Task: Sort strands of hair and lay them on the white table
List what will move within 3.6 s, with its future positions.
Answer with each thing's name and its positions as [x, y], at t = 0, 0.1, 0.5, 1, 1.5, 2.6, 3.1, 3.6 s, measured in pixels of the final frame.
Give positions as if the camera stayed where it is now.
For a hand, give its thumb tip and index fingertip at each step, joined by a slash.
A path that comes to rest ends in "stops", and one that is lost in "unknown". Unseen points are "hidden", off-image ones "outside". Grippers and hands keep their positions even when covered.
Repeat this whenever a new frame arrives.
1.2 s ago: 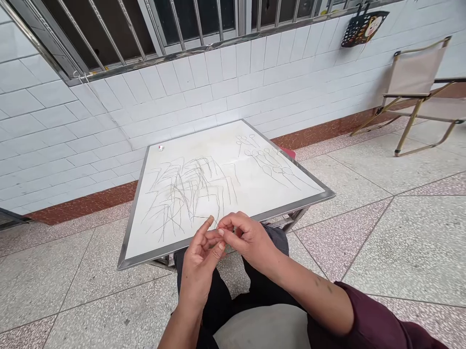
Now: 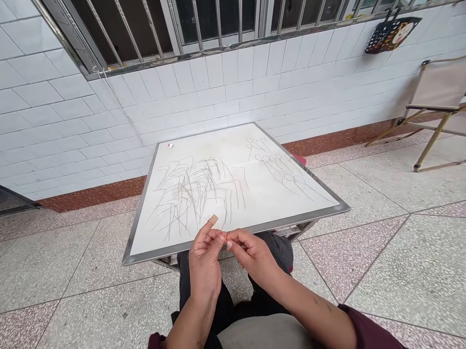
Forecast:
pale hair strand: [225, 238] [226, 240] [238, 252] [253, 264] [259, 262] [245, 242] [251, 257] [255, 190]
left hand: [224, 234]/[215, 218] [225, 234]/[216, 218] [223, 235]/[216, 221] [222, 238]/[217, 226] [225, 243]/[224, 230] [225, 246]/[221, 220] [202, 231]/[201, 217] [192, 225]/[192, 219]
right hand: [227, 244]/[223, 246] [228, 245]/[225, 246] [234, 245]/[229, 237] [237, 236]/[235, 237] [240, 237]/[236, 240] [241, 234]/[237, 239] [244, 221]/[239, 224] [255, 179]/[253, 181]

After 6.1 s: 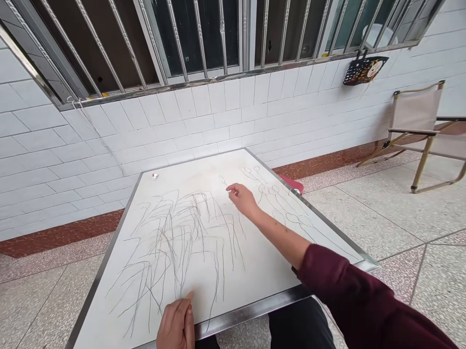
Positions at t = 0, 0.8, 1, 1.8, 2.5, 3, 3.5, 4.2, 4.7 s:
pale hair strand: [226, 187] outside outside outside outside outside outside outside outside
right hand: [233, 195]/[228, 193] outside outside outside outside outside outside outside outside

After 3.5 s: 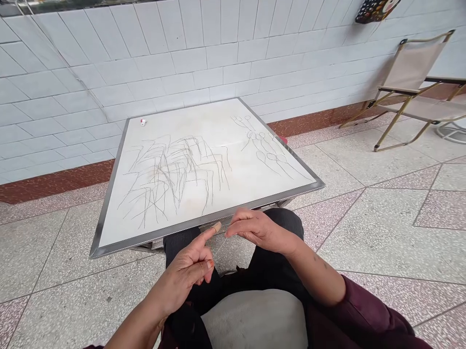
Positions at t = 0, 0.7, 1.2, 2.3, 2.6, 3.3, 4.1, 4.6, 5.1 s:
pale hair strand: [221, 242] [221, 243] [223, 249] [220, 250] [219, 246] [221, 240] [217, 235] stops
left hand: [212, 257]/[217, 226] [218, 256]/[222, 232] [221, 269]/[219, 231] [217, 256]/[214, 230] [215, 248]/[212, 223] [219, 243]/[215, 218] [217, 233]/[212, 211] [217, 228]/[207, 209] [216, 227]/[208, 208]
right hand: [235, 231]/[223, 238] [236, 228]/[225, 232] [235, 234]/[226, 241] [229, 241]/[223, 245] [225, 241]/[221, 244] [227, 240]/[220, 242] [222, 233]/[220, 235] [220, 236]/[218, 235] [219, 236]/[219, 236]

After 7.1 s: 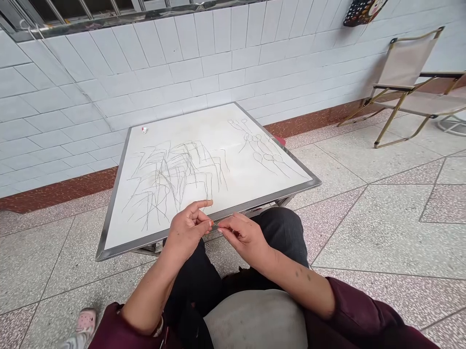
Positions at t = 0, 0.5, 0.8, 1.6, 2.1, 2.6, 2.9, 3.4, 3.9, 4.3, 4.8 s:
pale hair strand: [215, 226] [212, 223] [210, 225] [210, 225] [209, 224] [209, 225] [199, 228] [213, 222] [210, 223] [212, 224] [200, 230]
left hand: [214, 222]/[214, 205] [211, 218]/[212, 202] [212, 220]/[212, 204] [210, 219]/[209, 205] [208, 219]/[208, 204] [208, 218]/[207, 203] [191, 212]/[189, 198] [210, 218]/[201, 203] [206, 218]/[193, 202] [207, 220]/[196, 205] [194, 216]/[180, 203]
right hand: [222, 228]/[218, 232] [219, 229]/[214, 229] [219, 230]/[210, 229] [220, 230]/[210, 231] [217, 227]/[210, 230] [213, 228]/[209, 231] [216, 224]/[215, 230] [213, 227]/[211, 232] [211, 228]/[210, 234] [211, 230]/[213, 236] [205, 238]/[207, 246]

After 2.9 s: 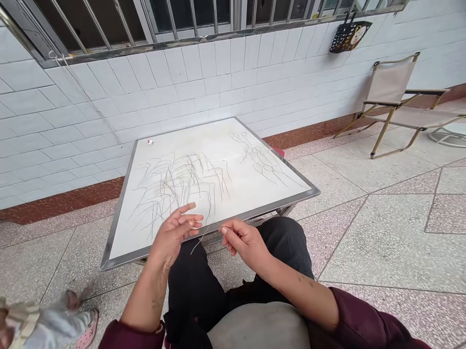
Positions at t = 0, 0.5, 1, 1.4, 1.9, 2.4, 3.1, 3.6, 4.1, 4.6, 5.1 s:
pale hair strand: [205, 235] [219, 228] [217, 229] [218, 230] [208, 236] [202, 249] [200, 223] [199, 212] [200, 209] [200, 210] [202, 219]
left hand: [199, 219]/[195, 205] [216, 224]/[207, 210] [213, 224]/[201, 209] [214, 226]/[203, 212] [202, 221]/[188, 210] [181, 216]/[167, 207] [195, 215]/[184, 200] [175, 211]/[171, 204] [183, 211]/[171, 201] [186, 213]/[174, 205] [197, 220]/[184, 209]
right hand: [221, 230]/[221, 236] [220, 233]/[217, 239] [218, 233]/[217, 239] [218, 235]/[219, 242] [212, 244]/[214, 252] [215, 276]/[220, 285] [198, 227]/[200, 229] [212, 212]/[212, 215] [215, 210]/[216, 213] [212, 213]/[211, 207] [206, 216]/[200, 222]

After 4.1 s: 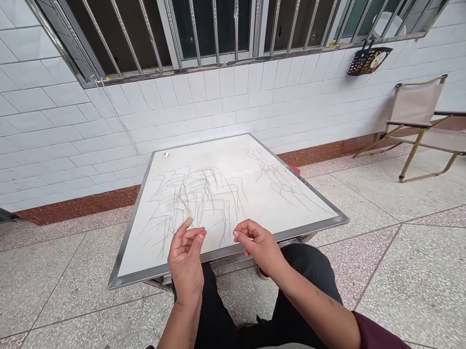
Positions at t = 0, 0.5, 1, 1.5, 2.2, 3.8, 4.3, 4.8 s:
pale hair strand: [220, 231] [221, 233] [223, 244] [225, 248] [224, 245] [242, 179] hidden hidden
left hand: [203, 232]/[189, 220] [206, 235]/[194, 225] [218, 245]/[204, 231] [220, 249]/[209, 235] [219, 247]/[200, 226] unknown
right hand: [235, 233]/[236, 237] [233, 237]/[231, 230] [228, 242]/[221, 247] [229, 241]/[225, 250] [235, 242]/[226, 240] [238, 172]/[239, 172] [255, 198]/[251, 198] [287, 197]/[284, 199]

